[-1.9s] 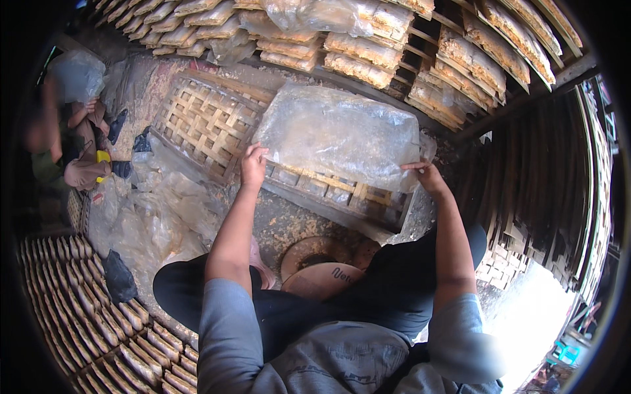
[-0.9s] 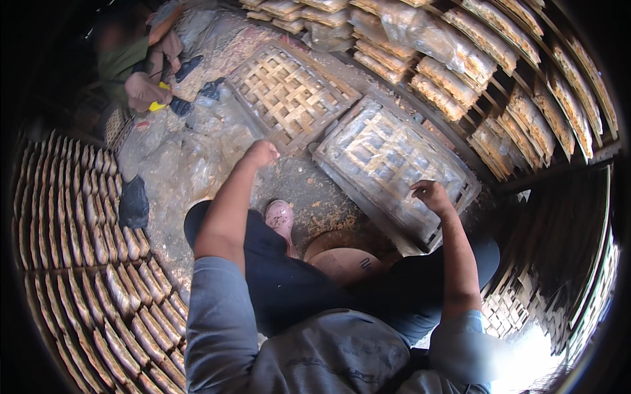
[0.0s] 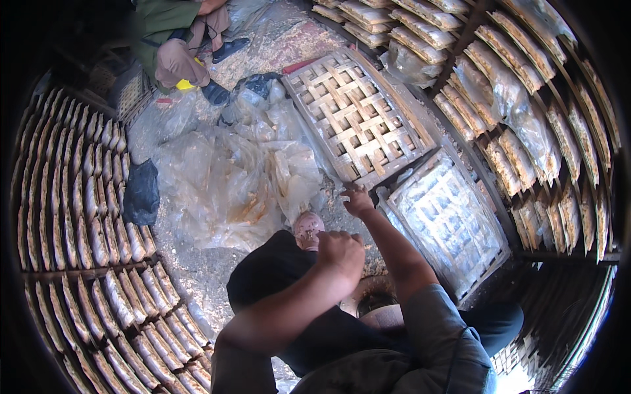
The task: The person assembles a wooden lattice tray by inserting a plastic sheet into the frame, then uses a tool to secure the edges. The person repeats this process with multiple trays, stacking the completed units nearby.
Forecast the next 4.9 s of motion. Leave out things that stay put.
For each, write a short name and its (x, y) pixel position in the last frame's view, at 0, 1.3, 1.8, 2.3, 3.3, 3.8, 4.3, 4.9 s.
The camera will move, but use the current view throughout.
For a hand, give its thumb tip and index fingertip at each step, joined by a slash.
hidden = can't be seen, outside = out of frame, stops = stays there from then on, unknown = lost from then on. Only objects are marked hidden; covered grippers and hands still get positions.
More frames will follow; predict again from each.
woven bamboo lattice tray: (355, 118) (351, 81) (366, 43) (399, 169) (394, 250) (417, 266) (420, 270) (424, 269)
left hand: (358, 261)/(348, 241) (344, 217)/(340, 208) (291, 159)/(255, 140) (213, 130)/(225, 126) (449, 223)/(450, 217) (478, 246)/(479, 242) (481, 254)/(483, 253) (484, 253)/(486, 252)
right hand: (344, 204)/(340, 196) (345, 126)/(313, 119) outside (578, 199)/(579, 195) (452, 268)/(459, 253) (451, 266)/(477, 247) (452, 274)/(475, 255) (447, 277)/(464, 256)

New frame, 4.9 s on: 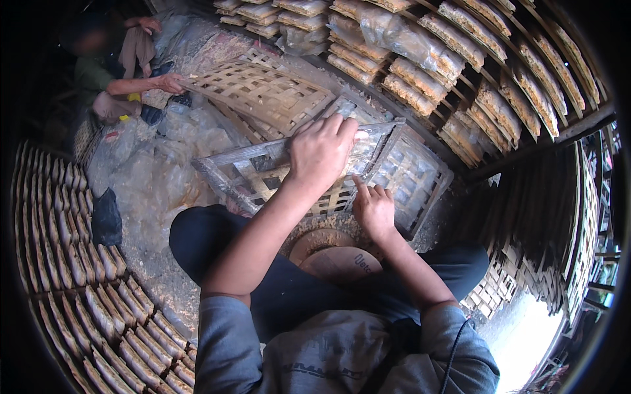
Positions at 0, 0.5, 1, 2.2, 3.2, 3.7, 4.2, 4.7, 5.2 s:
woven bamboo lattice tray: (315, 181) (314, 187) (316, 185) (313, 181) (313, 175) (315, 171) (311, 170) (283, 172) (296, 166)
left hand: (351, 134)/(348, 130) (351, 137)/(346, 131) (351, 135)/(347, 130) (353, 137)/(346, 131) (353, 128)/(345, 123) (353, 124)/(345, 119) (348, 125)/(343, 120) (363, 136)/(350, 120) (255, 149)/(255, 128)
right hand: (362, 196)/(364, 164) (360, 196)/(364, 165) (361, 201)/(368, 170) (350, 212)/(356, 188) (350, 222)/(351, 199) (350, 220)/(351, 198) (350, 225)/(348, 202) (345, 211)/(341, 201) (273, 218)/(262, 190)

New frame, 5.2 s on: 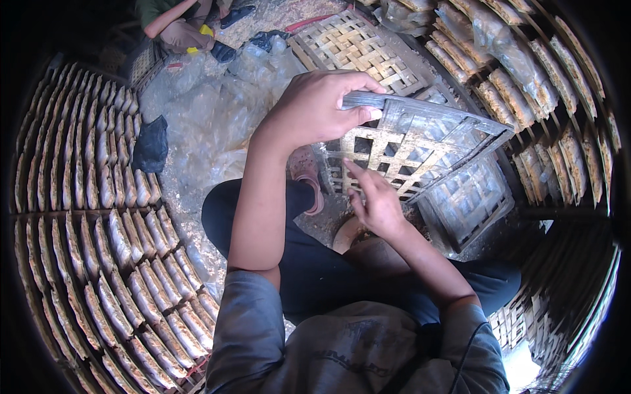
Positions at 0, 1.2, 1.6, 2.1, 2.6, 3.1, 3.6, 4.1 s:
woven bamboo lattice tray: (409, 150) (398, 158) (401, 157) (400, 159) (400, 159) (400, 159) (400, 155) (401, 153)
left hand: (370, 116)/(373, 93) (369, 125)/(380, 108) (368, 123)/(376, 109) stops
right hand: (352, 193)/(352, 160) (335, 187)/(335, 159) (336, 194)/(334, 165) (334, 194)/(333, 161) (338, 196)/(332, 165) (334, 196)/(333, 162) (333, 201)/(333, 168) (339, 198)/(335, 177)

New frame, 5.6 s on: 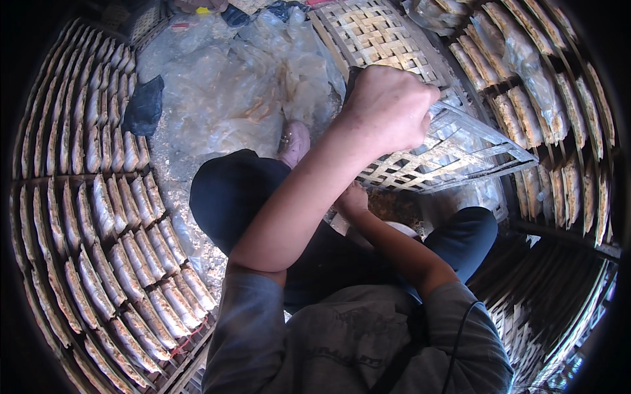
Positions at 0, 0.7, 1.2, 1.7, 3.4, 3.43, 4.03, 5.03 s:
woven bamboo lattice tray: (438, 151) (438, 149) (439, 147) (442, 146) (453, 167) (454, 169) (451, 175) (443, 171)
left hand: (421, 115)/(417, 107) (422, 111)/(418, 104) (423, 113)/(418, 103) (425, 116)/(419, 107) (416, 86)/(414, 74) (417, 88)/(414, 73) (419, 111)/(415, 78) (423, 109)/(415, 77)
right hand: (339, 194)/(344, 164) (340, 194)/(341, 166) (339, 195)/(338, 171) (336, 191)/(336, 169) (340, 167)/(357, 120) (339, 165)/(357, 116) (364, 154)/(359, 112) (363, 167)/(350, 142)

